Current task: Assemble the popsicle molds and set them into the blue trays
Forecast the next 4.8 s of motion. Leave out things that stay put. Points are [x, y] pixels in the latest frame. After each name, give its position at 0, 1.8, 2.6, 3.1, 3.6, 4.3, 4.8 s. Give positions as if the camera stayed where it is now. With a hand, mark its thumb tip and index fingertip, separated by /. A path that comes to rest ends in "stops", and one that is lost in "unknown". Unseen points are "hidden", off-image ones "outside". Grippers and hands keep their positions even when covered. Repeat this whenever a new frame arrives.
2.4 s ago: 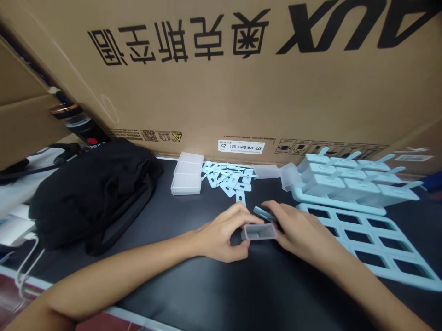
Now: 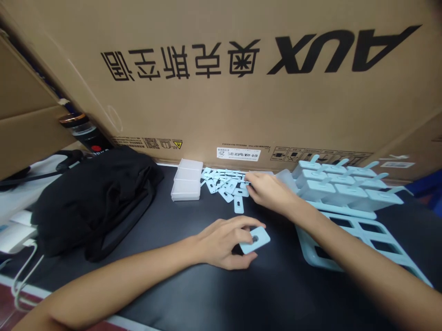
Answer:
translucent popsicle mold cup: [244, 241] [266, 247] [322, 213] [320, 214] [322, 214] [327, 214] [327, 214]
blue slotted mold lid: [255, 240] [277, 240] [337, 207] stops
blue popsicle stick: hidden [278, 239] [346, 203] [339, 203] stops
translucent popsicle mold cup: [285, 178] [285, 178] [285, 178] [285, 178] [285, 178] [280, 207] [269, 225]
left hand: [254, 258]/[252, 245] [259, 264]/[253, 236] unknown
right hand: [252, 185]/[250, 186] [285, 252]/[271, 237] [348, 219]/[341, 203] [337, 213]/[338, 208] [354, 205]/[350, 196] [355, 228]/[357, 230] [264, 195]/[257, 188]

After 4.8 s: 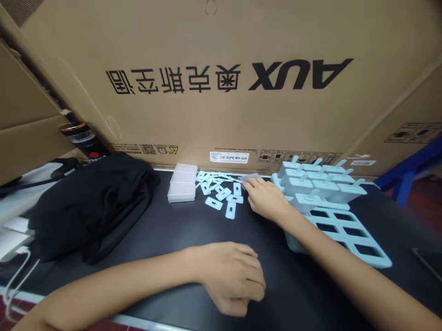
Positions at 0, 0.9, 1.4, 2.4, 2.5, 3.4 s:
translucent popsicle mold cup: [258, 217] [239, 250] [234, 224] hidden hidden hidden
blue slotted mold lid: hidden [245, 200] [252, 216] [235, 236] [238, 240] [232, 236]
left hand: [249, 303]/[248, 300] [244, 282]/[251, 243] [246, 259]/[231, 215] [237, 241]/[244, 230] [239, 249]/[245, 237] [240, 247]/[240, 237]
right hand: [253, 193]/[247, 187] [252, 203]/[249, 202] [252, 213]/[255, 212] [249, 213]/[250, 229] [247, 199]/[253, 209] [237, 185]/[236, 182]

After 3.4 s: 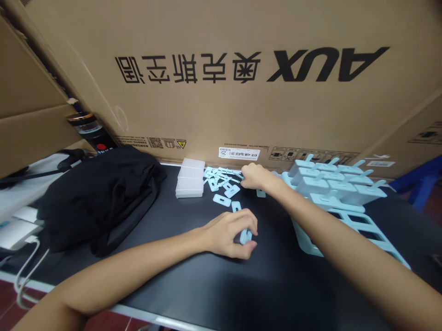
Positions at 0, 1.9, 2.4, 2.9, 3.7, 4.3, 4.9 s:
translucent popsicle mold cup: hidden [354, 214] [350, 212] [348, 212] [346, 212] stops
blue slotted mold lid: [245, 235] [374, 208] [364, 207] [361, 206] [356, 205] stops
blue popsicle stick: hidden [389, 205] [377, 203] [372, 202] [364, 201] stops
translucent popsicle mold cup: [270, 178] [270, 178] [270, 178] [270, 178] [283, 179] [262, 171] [249, 237]
right hand: [247, 182]/[246, 180] [379, 225]/[371, 203] [363, 218]/[361, 202] unknown

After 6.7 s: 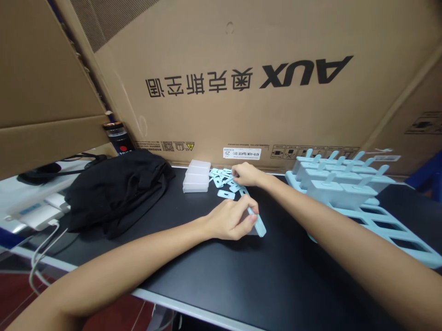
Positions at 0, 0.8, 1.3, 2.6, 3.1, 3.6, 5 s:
translucent popsicle mold cup: [250, 226] [250, 220] [250, 215] hidden [386, 204] hidden [393, 208]
blue slotted mold lid: [257, 221] [261, 215] [255, 205] hidden [393, 195] hidden [402, 198]
blue popsicle stick: hidden [226, 169] [255, 193] hidden [405, 187] hidden [408, 188]
translucent popsicle mold cup: [195, 185] [195, 185] [195, 185] [195, 185] [195, 185] [195, 185] [223, 188]
left hand: [255, 216]/[254, 212] [267, 231]/[249, 211] [267, 223]/[252, 202] [319, 239]/[319, 228] [321, 240]/[321, 227] [225, 199]/[223, 196] [220, 200]/[220, 177]
right hand: [238, 178]/[234, 178] [237, 175]/[229, 173] [257, 199]/[257, 185] unknown

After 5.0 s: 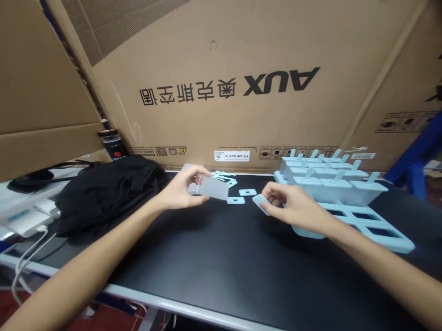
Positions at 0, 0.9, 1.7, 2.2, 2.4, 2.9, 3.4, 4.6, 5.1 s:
translucent popsicle mold cup: [213, 188] [233, 204] [232, 223] [236, 231] [236, 231] [237, 223] [247, 220] [310, 189] [310, 197]
blue slotted mold lid: [261, 203] [251, 204] [246, 221] [249, 233] [249, 232] [250, 224] [249, 207] [319, 176] [316, 184]
blue popsicle stick: hidden hidden hidden hidden hidden [226, 175] [229, 170] [323, 166] [319, 178]
left hand: [208, 197]/[208, 176] [247, 223]/[243, 195] [246, 239]/[248, 225] [247, 253]/[256, 222] [247, 251]/[254, 225] [244, 240]/[255, 211] [248, 230]/[238, 206] [322, 205]/[292, 177] [313, 224]/[295, 200]
right hand: [260, 206]/[266, 205] [253, 200]/[255, 196] [248, 194]/[245, 197] [237, 187]/[230, 186] [230, 183]/[230, 181] [233, 179]/[230, 177] [237, 179]/[237, 176] [316, 189]/[312, 175] [317, 196]/[336, 193]

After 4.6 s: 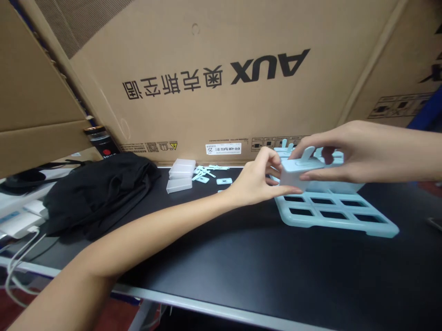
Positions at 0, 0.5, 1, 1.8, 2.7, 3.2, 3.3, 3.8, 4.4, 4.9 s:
translucent popsicle mold cup: [294, 178] [297, 187] stops
blue slotted mold lid: [303, 165] [303, 173] [300, 178] stops
blue popsicle stick: [307, 154] [307, 167] [304, 171] stops
translucent popsicle mold cup: [179, 185] [179, 185] [179, 185] [179, 185] [179, 183] [191, 188] [202, 180] [221, 192] hidden hidden
blue slotted mold lid: [226, 193] [226, 193] [226, 193] [226, 193] [226, 193] [242, 205] [245, 204] [243, 188] [225, 196] [224, 203]
left hand: [305, 194]/[276, 167] [299, 213]/[282, 190] [291, 201]/[281, 192] [289, 200]/[293, 172] [177, 191]/[176, 183] [188, 197]/[184, 179] [203, 189]/[200, 169] [228, 207]/[229, 174] [230, 207]/[230, 191] [230, 213]/[230, 205]
right hand: [299, 178]/[297, 163] [304, 185]/[323, 181] [301, 181]/[307, 181] [300, 181]/[306, 184] [244, 193]/[242, 192] [240, 208]/[246, 206] [245, 207]/[250, 206] [240, 185]/[241, 178] [223, 195]/[231, 190] [247, 195]/[241, 194]

